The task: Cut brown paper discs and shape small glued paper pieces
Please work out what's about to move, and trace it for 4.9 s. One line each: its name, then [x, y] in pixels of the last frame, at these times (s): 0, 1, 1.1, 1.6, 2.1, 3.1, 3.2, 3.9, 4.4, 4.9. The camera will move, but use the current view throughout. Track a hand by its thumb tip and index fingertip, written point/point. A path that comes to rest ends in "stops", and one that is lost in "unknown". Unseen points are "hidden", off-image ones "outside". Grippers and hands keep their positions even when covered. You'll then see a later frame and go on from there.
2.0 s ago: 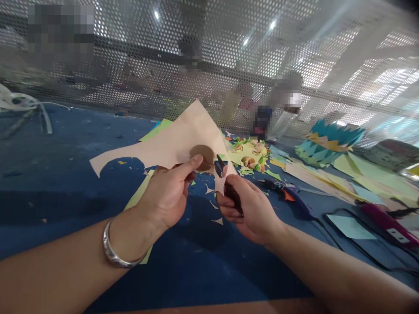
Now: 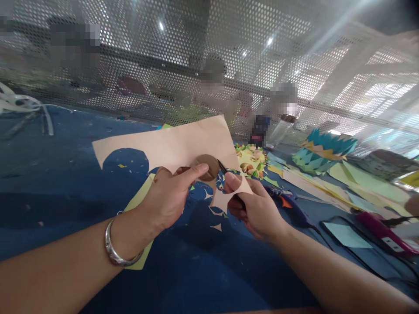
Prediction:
peach paper sheet with cutouts: [180, 145] [183, 142] [184, 140] [194, 133] [201, 136] [213, 138] [213, 138] [213, 143] [202, 125] [209, 132]
large brown cardboard disc: [206, 167] [205, 171] [205, 171] [206, 170] [209, 171] [206, 170] [206, 170] [209, 173] [198, 164] [206, 169]
left hand: [213, 162]/[203, 167] [214, 168]/[206, 170] [215, 167]/[209, 168] [215, 167]/[210, 169] [217, 168]/[206, 170] [216, 166]/[201, 150] [217, 167]/[202, 151] [215, 170]/[214, 174] [209, 163]/[206, 163] [215, 168]/[214, 168]

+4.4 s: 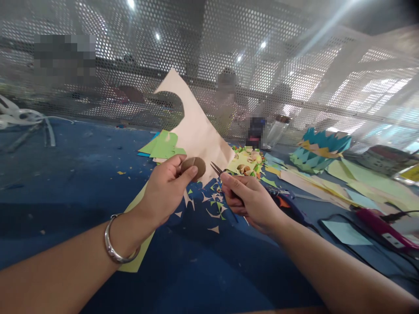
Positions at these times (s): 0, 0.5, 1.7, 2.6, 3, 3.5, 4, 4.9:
peach paper sheet with cutouts: [196, 131] [202, 138] [204, 141] [221, 137] [227, 142] [231, 150] [227, 156] [209, 165]
large brown cardboard disc: [194, 168] [201, 173] [207, 176] [206, 176] [204, 176] [205, 179] [206, 184] [207, 189]
small scissors: [221, 174] [221, 175] [223, 174] [222, 173] [222, 175] [222, 179] [221, 181] [221, 186]
left hand: [204, 166]/[202, 167] [210, 172]/[209, 172] [216, 175]/[205, 168] [212, 174]/[202, 156] [211, 176]/[204, 154] [211, 178]/[203, 165] [214, 182]/[205, 167] [213, 189]/[210, 168]
right hand: [221, 173]/[234, 196] [218, 175]/[234, 197] [221, 174]/[237, 196] [222, 174]/[239, 195] [223, 177]/[241, 196] [224, 182]/[242, 198] [222, 184]/[242, 200] [221, 188]/[242, 201]

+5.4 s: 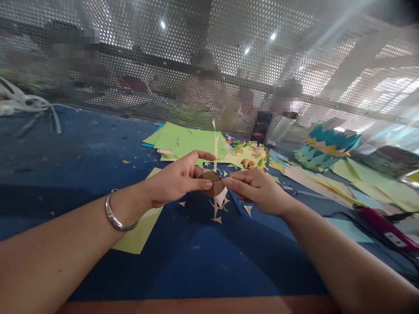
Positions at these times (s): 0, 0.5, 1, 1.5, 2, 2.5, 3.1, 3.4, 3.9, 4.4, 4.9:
peach paper sheet with cutouts: [216, 152] [206, 164] [215, 201] stops
large brown cardboard disc: [211, 183] [210, 184] [211, 181] [223, 173] [224, 168] [216, 165] [216, 167] [215, 167] [213, 168] [211, 169] [214, 172]
small scissors: [224, 178] [222, 179] [231, 162] [240, 160] [244, 157] [228, 162] [230, 163] [230, 164] stops
small peach paper offcut: hidden hidden hidden [204, 168] [198, 162] [191, 159] [191, 162] [193, 160] [198, 159] [203, 159] [207, 161]
left hand: [216, 183]/[215, 161] [217, 186]/[214, 156] [222, 185]/[206, 137] [207, 147]/[220, 151] [234, 173]/[232, 166] [220, 167]/[221, 166] [223, 170]/[223, 170] [224, 170]/[218, 175] [221, 170]/[215, 173] [216, 169]/[219, 168] [221, 173]/[221, 169]
right hand: [223, 181]/[243, 195] [223, 180]/[240, 195] [227, 169]/[233, 182] [229, 171]/[236, 176] [232, 165]/[238, 172] [229, 170]/[234, 185] [232, 167]/[235, 188] [233, 166]/[238, 188] [231, 169]/[243, 189] [229, 169]/[238, 187] [228, 171]/[240, 190]

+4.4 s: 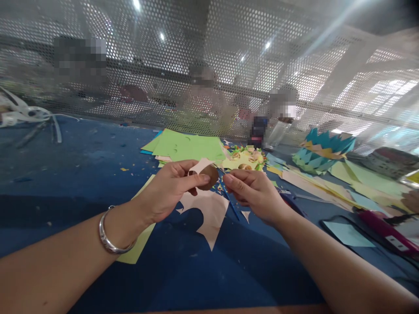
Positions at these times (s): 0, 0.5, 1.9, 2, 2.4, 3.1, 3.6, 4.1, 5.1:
large brown cardboard disc: [207, 176] [209, 179] [208, 183] [208, 183] [204, 173] [207, 180] [214, 192] [215, 188] [223, 226]
small scissors: [223, 173] [224, 173] [223, 176] [223, 177] [223, 177] [229, 164] [226, 172] [227, 173] [236, 168]
small peach paper offcut: [200, 166] [203, 168] [208, 177] [208, 177] [208, 182] [205, 170] [212, 180] [179, 179] hidden
left hand: [212, 175]/[215, 174] [216, 179]/[216, 176] [210, 182]/[213, 174] [211, 185]/[214, 175] [206, 188]/[214, 176] [216, 182]/[211, 178] [220, 185]/[214, 188] [182, 157]/[168, 139] [234, 242]/[223, 220]
right hand: [224, 175]/[235, 193] [223, 178]/[236, 196] [223, 180]/[236, 197] [223, 180]/[236, 197] [223, 181]/[237, 198] [228, 169]/[235, 186] [219, 184]/[227, 189] [220, 185]/[227, 189] [228, 176]/[238, 183]

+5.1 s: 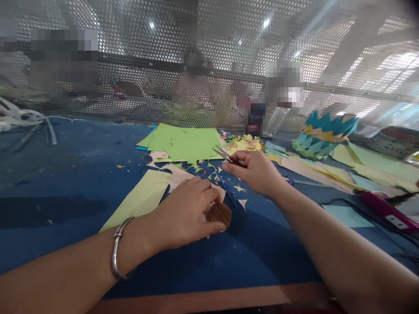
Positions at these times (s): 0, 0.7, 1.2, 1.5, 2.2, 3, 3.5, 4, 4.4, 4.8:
peach paper sheet with cutouts: [183, 179] [204, 197] [206, 194] [215, 185] [224, 165] [225, 172] [217, 176] stops
large brown cardboard disc: [219, 215] [243, 222] stops
small scissors: [230, 158] [235, 156] [236, 155] [236, 155] [241, 154] [251, 144] [246, 147] [242, 151] [232, 158] [243, 143]
peach paper circle: hidden [218, 215] [214, 198] [228, 195] [243, 178] [242, 192] stops
green paper sheet with cutouts: [185, 142] [185, 142] [185, 142] [185, 142] [185, 142] [185, 142] [188, 142] [183, 130] [179, 119] [212, 103]
left hand: [229, 230]/[219, 209] [202, 192]/[204, 182] [198, 179]/[200, 180] [209, 170]/[214, 169] [218, 150]/[221, 153] [207, 164]/[209, 164] [172, 149]/[166, 149] unknown
right hand: [222, 167]/[233, 173] [229, 163]/[240, 168] [230, 161]/[240, 166] [232, 161]/[244, 166] [235, 158]/[247, 162] [243, 149]/[256, 155] [241, 152]/[252, 157] [237, 156]/[246, 161] [228, 165]/[239, 169] [235, 145]/[243, 157]

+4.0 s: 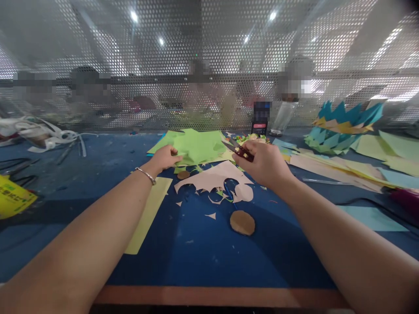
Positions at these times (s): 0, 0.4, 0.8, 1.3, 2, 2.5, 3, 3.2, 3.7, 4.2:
small scissors: [240, 151] [230, 159] [239, 143] [247, 141] [251, 139] [251, 137] [253, 137] [245, 143] [229, 153] [227, 156]
green paper sheet with cutouts: [187, 135] [181, 126] [204, 105] [207, 117] [221, 134] [232, 136] [218, 144] [217, 147] [206, 148] [210, 147]
small brown cardboard disc: [183, 174] [183, 174] hidden hidden [195, 159] [218, 151] [208, 142] [211, 146] [216, 157] [217, 157]
right hand: [235, 157]/[245, 161] [227, 166]/[238, 169] [231, 146]/[240, 157] [237, 148]/[245, 154] [238, 145]/[245, 151] [234, 143]/[246, 150] [238, 143]/[244, 147] [230, 150]/[236, 140] [221, 164]/[222, 150] [218, 167]/[221, 152]

